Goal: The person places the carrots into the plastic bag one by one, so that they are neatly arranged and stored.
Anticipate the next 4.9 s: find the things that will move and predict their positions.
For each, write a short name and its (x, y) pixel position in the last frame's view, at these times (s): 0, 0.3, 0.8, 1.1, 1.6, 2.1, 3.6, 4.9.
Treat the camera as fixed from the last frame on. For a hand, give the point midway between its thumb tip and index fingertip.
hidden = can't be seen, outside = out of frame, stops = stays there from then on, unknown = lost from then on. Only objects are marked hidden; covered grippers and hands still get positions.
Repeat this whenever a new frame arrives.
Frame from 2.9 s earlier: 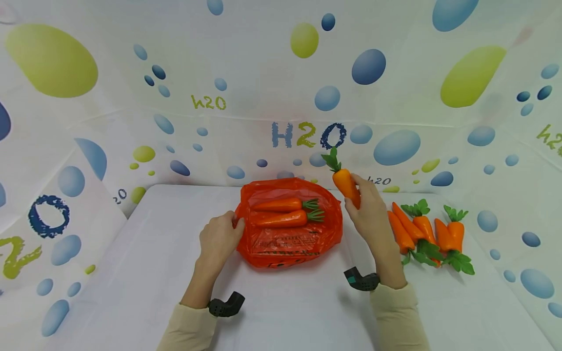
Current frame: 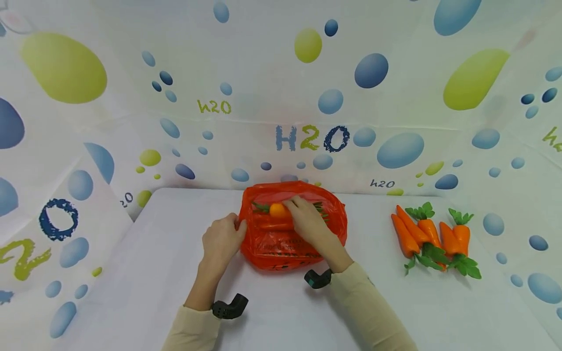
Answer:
right hand: (280, 208) (277, 211) (275, 217) (276, 213) (280, 211) (285, 209) (291, 209) (344, 196)

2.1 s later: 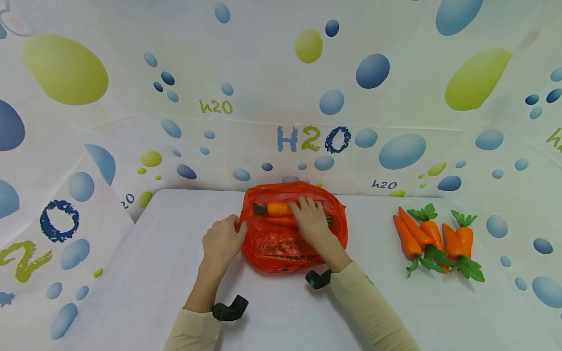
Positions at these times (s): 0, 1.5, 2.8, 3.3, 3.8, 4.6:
right hand: (286, 210) (292, 210) (345, 197) (368, 199) (383, 207) (393, 224)

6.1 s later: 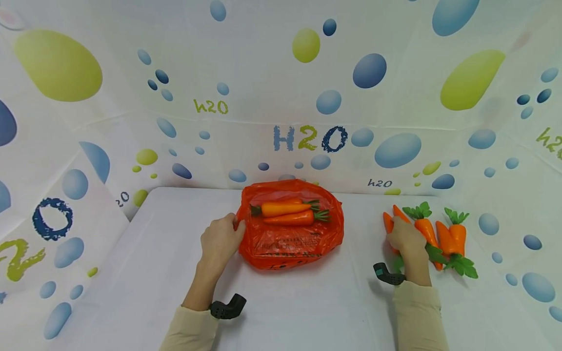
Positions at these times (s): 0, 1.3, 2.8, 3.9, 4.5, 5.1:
orange toy carrot with green leaves: (393, 233) (386, 209) (364, 193) (329, 187) (307, 194) (287, 205)
right hand: (384, 230) (378, 212) (358, 196) (328, 194) (307, 200) (288, 211)

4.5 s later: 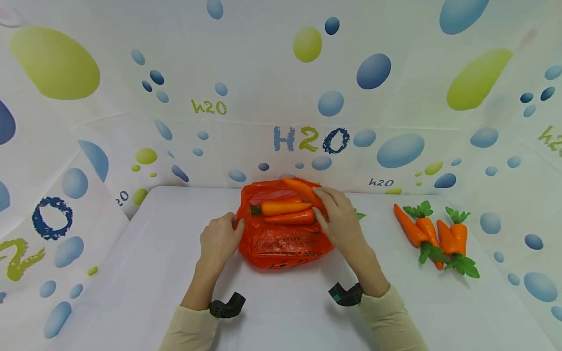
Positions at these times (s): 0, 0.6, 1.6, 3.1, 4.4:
orange toy carrot with green leaves: (306, 193) (286, 204) (282, 219) (284, 229) (286, 229)
right hand: (307, 199) (288, 211) (283, 222) (285, 229) (285, 226)

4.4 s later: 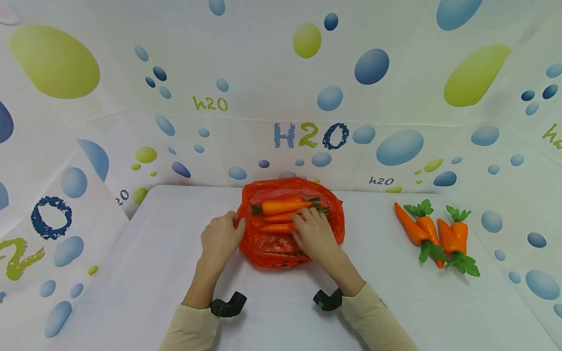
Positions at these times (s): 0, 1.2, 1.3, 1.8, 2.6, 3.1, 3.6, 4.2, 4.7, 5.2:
right hand: (285, 225) (310, 203) (313, 201) (330, 196) (357, 193) (373, 194) (383, 199) (391, 204) (394, 210) (400, 219)

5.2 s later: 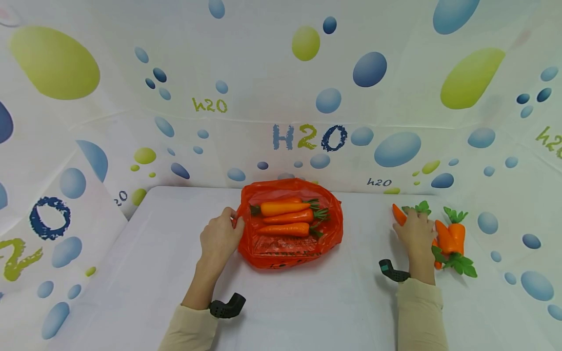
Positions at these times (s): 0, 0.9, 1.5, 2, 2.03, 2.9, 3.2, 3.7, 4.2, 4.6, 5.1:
orange toy carrot with green leaves: (406, 222) (406, 225) (405, 225) (405, 224) (405, 224) (405, 214) (403, 211) (402, 207) (400, 203) stops
right hand: (398, 220) (399, 225) (398, 225) (397, 223) (397, 223) (397, 213) (396, 211) (393, 207) (393, 203) stops

